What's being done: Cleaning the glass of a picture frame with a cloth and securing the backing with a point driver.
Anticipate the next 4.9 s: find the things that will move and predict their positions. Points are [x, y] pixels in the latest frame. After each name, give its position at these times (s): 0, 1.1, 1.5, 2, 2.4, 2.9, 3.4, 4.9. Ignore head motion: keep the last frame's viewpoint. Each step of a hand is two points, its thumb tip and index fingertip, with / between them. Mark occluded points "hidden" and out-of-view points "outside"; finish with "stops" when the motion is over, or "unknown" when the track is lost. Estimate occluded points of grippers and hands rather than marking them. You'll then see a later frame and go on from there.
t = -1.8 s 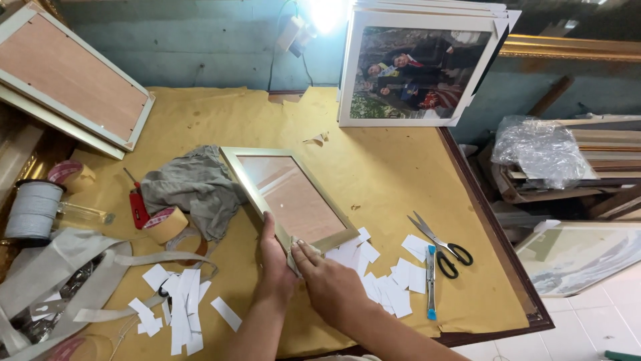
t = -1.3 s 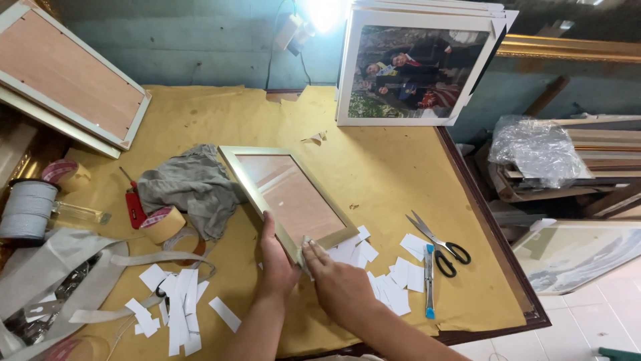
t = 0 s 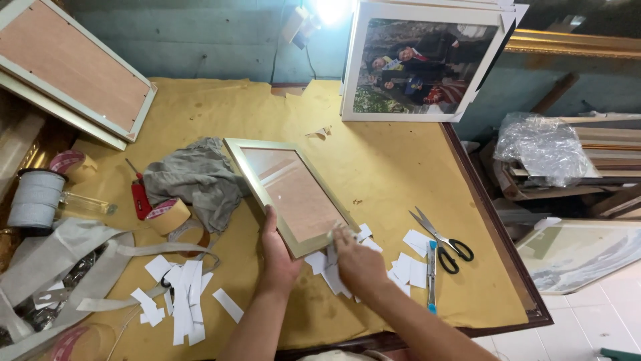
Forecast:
small grey wiping cloth: [339, 234] [304, 247] [325, 239] [310, 246] [336, 238] [331, 237] [319, 244] [308, 248]
left hand: [269, 202]/[281, 198] [268, 209]/[288, 213] [271, 206]/[291, 198] [272, 205]/[283, 206] [265, 207]/[278, 203] [270, 203]/[288, 198] [270, 211]/[288, 204] [276, 206]/[291, 209]
right hand: [350, 261]/[337, 233] [323, 277]/[306, 241] [341, 268]/[322, 231] [324, 282]/[311, 241] [345, 257]/[341, 233] [340, 264]/[333, 236] [337, 276]/[322, 236] [323, 279]/[309, 244]

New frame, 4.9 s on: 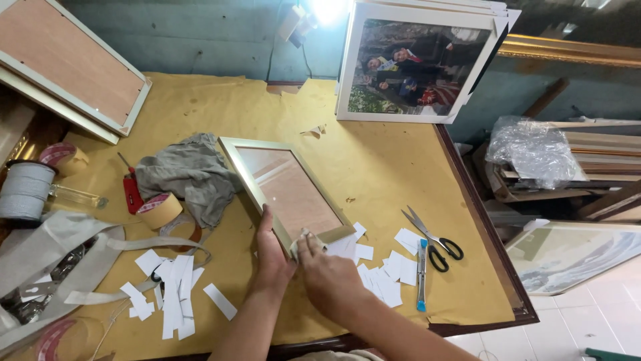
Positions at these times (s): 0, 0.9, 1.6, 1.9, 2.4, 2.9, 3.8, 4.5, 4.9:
gold picture frame with glass: [285, 194] [285, 196] [288, 191] [289, 190] [293, 189] [297, 191] [303, 199] [290, 192] [290, 190]
small grey wiping cloth: [301, 244] [327, 237] [312, 241] [315, 241] [330, 236] [371, 232] [324, 267] [335, 217] [307, 235]
left hand: [268, 201]/[284, 204] [273, 208]/[281, 208] [276, 200]/[293, 207] [278, 197]/[294, 197] [279, 194]/[290, 195] [268, 218]/[274, 206] [294, 212]/[300, 208] [272, 200]/[269, 197] [271, 198]/[267, 197]
right hand: [314, 275]/[302, 240] [347, 274]/[327, 231] [326, 284]/[309, 239] [333, 278]/[315, 234] [343, 273]/[329, 228] [378, 240]/[365, 226] [327, 231]/[329, 270] [350, 240]/[340, 204] [321, 261]/[311, 216]

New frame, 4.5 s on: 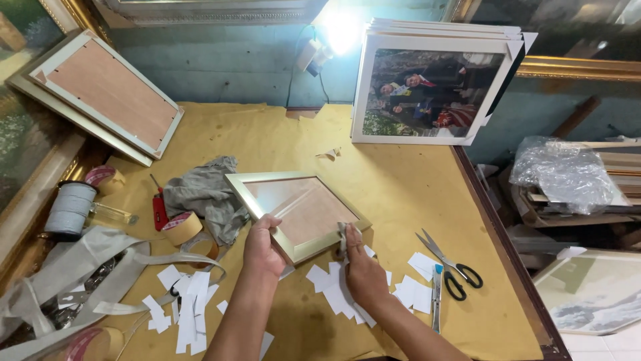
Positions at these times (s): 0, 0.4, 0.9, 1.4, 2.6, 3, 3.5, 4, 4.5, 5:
gold picture frame with glass: [298, 214] [299, 211] [296, 213] [294, 210] [284, 225] [288, 220] [293, 220] [298, 225] [291, 226] [286, 223]
small grey wiping cloth: [344, 239] [314, 256] [287, 265] [323, 249] [308, 264] [357, 235] [317, 253] [298, 265] [355, 234] [313, 252]
left hand: [281, 221]/[278, 218] [280, 219]/[277, 218] [261, 209]/[270, 208] [260, 203]/[273, 202] [248, 222]/[254, 219] [255, 211]/[263, 212] [255, 219]/[266, 216] [257, 227]/[268, 223] [254, 226]/[259, 224] [249, 215]/[253, 216]
right hand: [358, 262]/[348, 226] [328, 283]/[318, 237] [308, 296]/[288, 253] [343, 274]/[331, 235] [324, 289]/[313, 248] [358, 237]/[359, 227] [318, 254]/[319, 245] [307, 288]/[290, 262] [366, 248]/[354, 224] [317, 279]/[311, 244]

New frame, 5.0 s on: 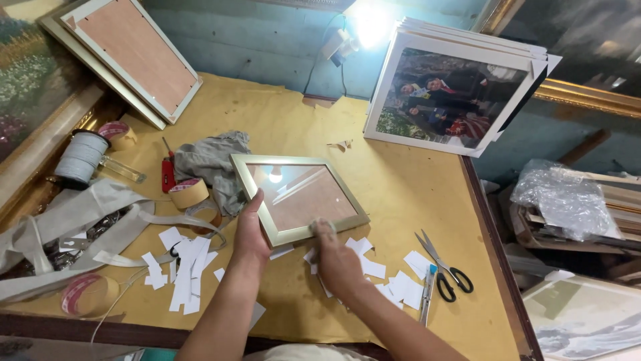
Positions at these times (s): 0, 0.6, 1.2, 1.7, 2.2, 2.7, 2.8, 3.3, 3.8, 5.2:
small grey wiping cloth: [319, 232] [328, 229] [299, 238] [306, 237] [327, 230] [317, 228] [352, 223] [336, 225] [345, 222] [345, 224]
left hand: [266, 183]/[267, 187] [266, 186]/[278, 186] [266, 185]/[280, 187] [270, 179]/[277, 184] [275, 175]/[281, 182] [268, 180]/[283, 186] [264, 182]/[280, 185] [263, 184]/[277, 187] [263, 181]/[271, 188] [267, 182]/[280, 186]
right hand: [319, 258]/[317, 224] [335, 258]/[322, 227] [297, 266]/[287, 228] [308, 270]/[297, 232] [331, 262]/[327, 223] [336, 260]/[313, 222] [366, 245]/[347, 218] [343, 246]/[330, 221] [351, 249]/[343, 213] [355, 246]/[340, 218]

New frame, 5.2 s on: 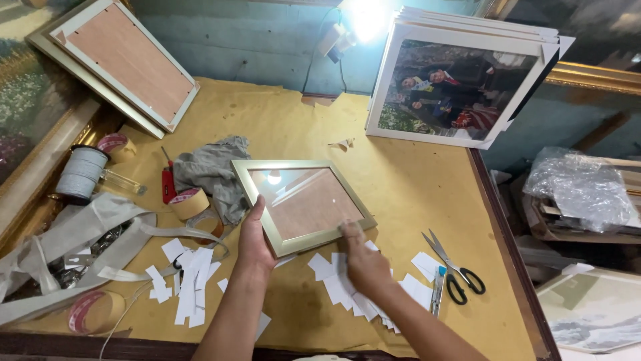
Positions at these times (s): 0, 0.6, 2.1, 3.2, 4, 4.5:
small grey wiping cloth: [348, 231] [367, 225] [328, 230] [300, 241] [346, 227] [355, 225]
left hand: [262, 194]/[276, 196] [264, 191]/[279, 192] [266, 182]/[283, 189] [268, 187]/[283, 192] [266, 184]/[278, 189] [262, 184]/[280, 190]
right hand: [358, 254]/[342, 225] [375, 238]/[372, 215] [336, 258]/[324, 221] [316, 279]/[297, 235] [353, 261]/[345, 222] [358, 254]/[356, 220]

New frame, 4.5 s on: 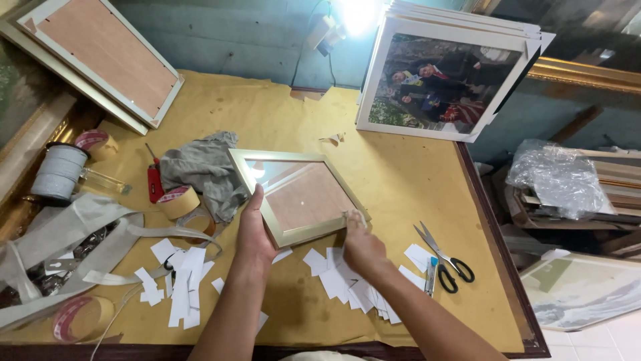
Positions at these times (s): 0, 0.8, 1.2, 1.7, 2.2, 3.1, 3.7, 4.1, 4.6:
gold picture frame with glass: [297, 196] [303, 197] [303, 194] [302, 196] [303, 199] [324, 182] [310, 190] [305, 199] [304, 205]
small grey wiping cloth: [352, 219] [329, 228] [300, 238] [298, 237] [293, 244] [410, 272] [339, 286] [351, 271] [360, 254]
left hand: [261, 180]/[278, 185] [261, 188]/[279, 190] [265, 184]/[281, 191] [264, 184]/[275, 189] [263, 187]/[277, 193] [229, 160]/[263, 151] [334, 222]/[322, 227] [310, 223]/[304, 211] [306, 216]/[285, 203]
right hand: [355, 247]/[353, 214] [338, 252]/[324, 219] [316, 274]/[297, 232] [312, 280]/[294, 233] [295, 278]/[289, 232] [399, 231]/[396, 246] [346, 241]/[327, 267] [359, 257]/[362, 275] [363, 267]/[361, 238]

